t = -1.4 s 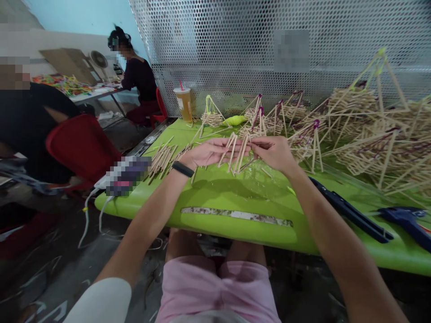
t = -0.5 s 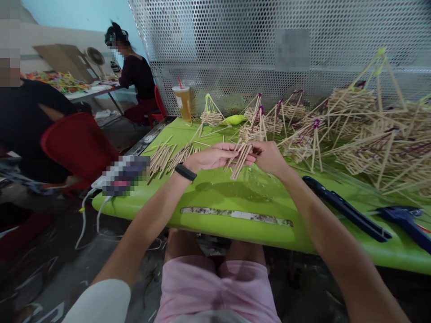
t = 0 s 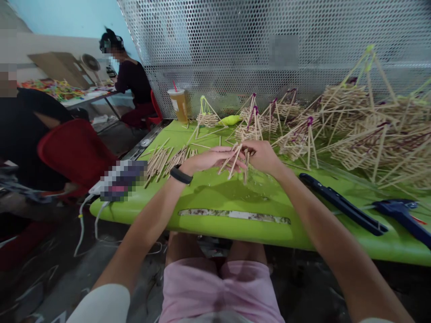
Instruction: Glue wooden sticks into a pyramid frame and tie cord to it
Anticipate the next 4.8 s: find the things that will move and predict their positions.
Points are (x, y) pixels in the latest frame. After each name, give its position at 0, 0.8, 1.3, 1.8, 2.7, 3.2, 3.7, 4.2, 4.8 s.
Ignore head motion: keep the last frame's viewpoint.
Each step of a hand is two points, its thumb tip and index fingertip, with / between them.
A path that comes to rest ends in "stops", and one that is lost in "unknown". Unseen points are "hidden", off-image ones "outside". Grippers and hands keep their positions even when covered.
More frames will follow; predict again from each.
stack of wooden stick triangles: (237, 161) (243, 158) (241, 159) (236, 162) (245, 160) (243, 165) (245, 158) (240, 169) (249, 170)
left hand: (238, 155)/(245, 160) (237, 144)/(233, 147) (232, 141)/(230, 144) (229, 134)/(228, 141) (221, 148)/(222, 149) (234, 149)/(232, 156) (238, 152)/(236, 159) (245, 160)/(239, 170) (231, 161)/(226, 165)
right hand: (246, 155)/(238, 157) (242, 143)/(237, 141) (242, 151)/(238, 154) (236, 157)/(230, 157) (239, 150)/(239, 151) (240, 158)/(235, 159) (241, 146)/(243, 141) (248, 159)/(232, 155) (252, 163)/(246, 163)

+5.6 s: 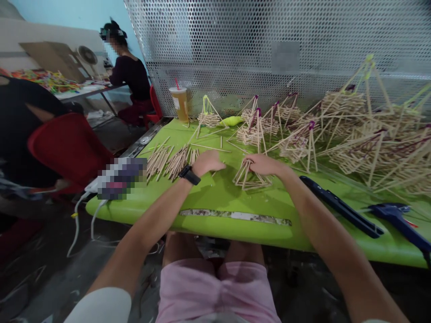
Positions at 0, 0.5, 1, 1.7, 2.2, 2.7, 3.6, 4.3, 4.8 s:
stack of wooden stick triangles: (251, 176) (262, 173) (258, 176) stops
blue hot glue gun: (393, 214) (393, 214) (393, 214) (393, 214) (393, 216) (396, 215) outside outside outside
dark blue cutting pliers: (340, 206) (340, 206) (340, 206) (340, 206) (340, 206) (340, 206) (340, 206) (340, 206) (331, 194)
right hand: (250, 168)/(245, 168) (262, 164)/(254, 161) (258, 166)/(248, 162) (246, 171)/(239, 173) (388, 227)/(409, 223) (403, 232)/(407, 226) outside outside outside

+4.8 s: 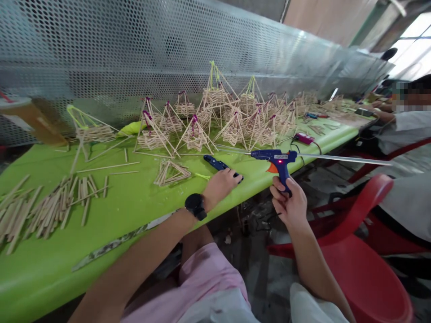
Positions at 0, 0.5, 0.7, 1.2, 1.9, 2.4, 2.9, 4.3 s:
blue hot glue gun: (278, 161) (268, 164) (266, 165) (261, 161) (233, 164) (233, 164) (233, 164) hidden
short wooden stick: (41, 204) (41, 204) (41, 204) (41, 204) (41, 204) (53, 191) (77, 185) (110, 178)
thin wooden stick: hidden hidden hidden hidden (111, 176) (123, 172) (131, 172) (136, 172)
left hand: (232, 180)/(240, 181) (223, 170)/(227, 171) (208, 176)/(214, 176) (81, 178)/(92, 175) (105, 192)/(105, 194) (103, 192)/(99, 198) (109, 187)/(98, 195) (125, 171)/(130, 170)

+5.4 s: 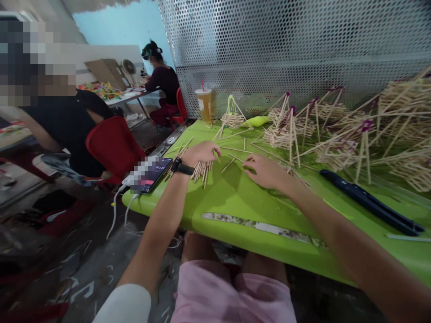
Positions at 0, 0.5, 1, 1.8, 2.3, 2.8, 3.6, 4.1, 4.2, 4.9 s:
short wooden stick: (228, 165) (228, 165) (229, 164) (225, 157) (225, 157) (225, 157) (225, 157) hidden hidden hidden
bunch of short wooden sticks: (201, 170) (201, 170) (201, 170) (201, 170) (201, 170) (201, 170) (201, 170) (212, 154) (210, 153) (201, 156)
right hand: (244, 170)/(241, 168) (248, 167)/(244, 165) (246, 168)/(236, 159) (246, 174)/(233, 167) (242, 175)/(229, 169) (227, 182)/(219, 179) (218, 205)/(208, 195) (243, 169)/(234, 172) (247, 169)/(241, 174) (249, 167)/(240, 163)

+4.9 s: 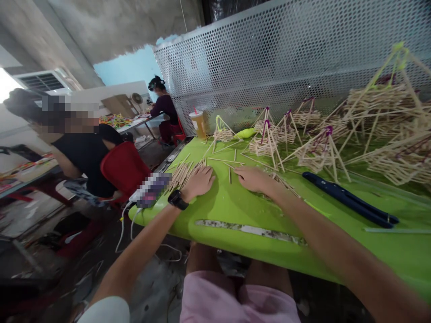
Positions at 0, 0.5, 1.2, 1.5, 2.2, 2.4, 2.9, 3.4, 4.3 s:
left hand: (213, 176)/(213, 171) (202, 177)/(205, 175) (217, 178)/(219, 177) (216, 188)/(218, 188) (205, 199)/(209, 200) (213, 193)/(214, 192) (213, 189)/(213, 193) (212, 191)/(212, 196) (221, 188)/(220, 192)
right hand: (238, 176)/(231, 174) (239, 178)/(233, 176) (238, 179)/(234, 179) (239, 178)/(234, 179) (225, 187)/(222, 188) (224, 190)/(222, 193) unknown

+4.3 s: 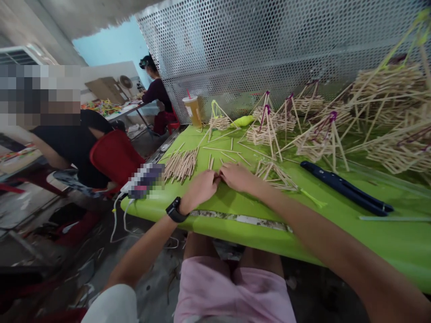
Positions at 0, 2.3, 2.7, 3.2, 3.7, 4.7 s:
left hand: (217, 178)/(216, 182) (195, 173)/(193, 175) (218, 157)/(214, 154) (214, 167)/(211, 153) (208, 165)/(199, 166) (205, 164)/(206, 166)
right hand: (223, 176)/(221, 177) (229, 171)/(225, 170) (232, 165)/(231, 169) (235, 160)/(235, 155) (246, 153)/(245, 156) (241, 162)/(240, 164)

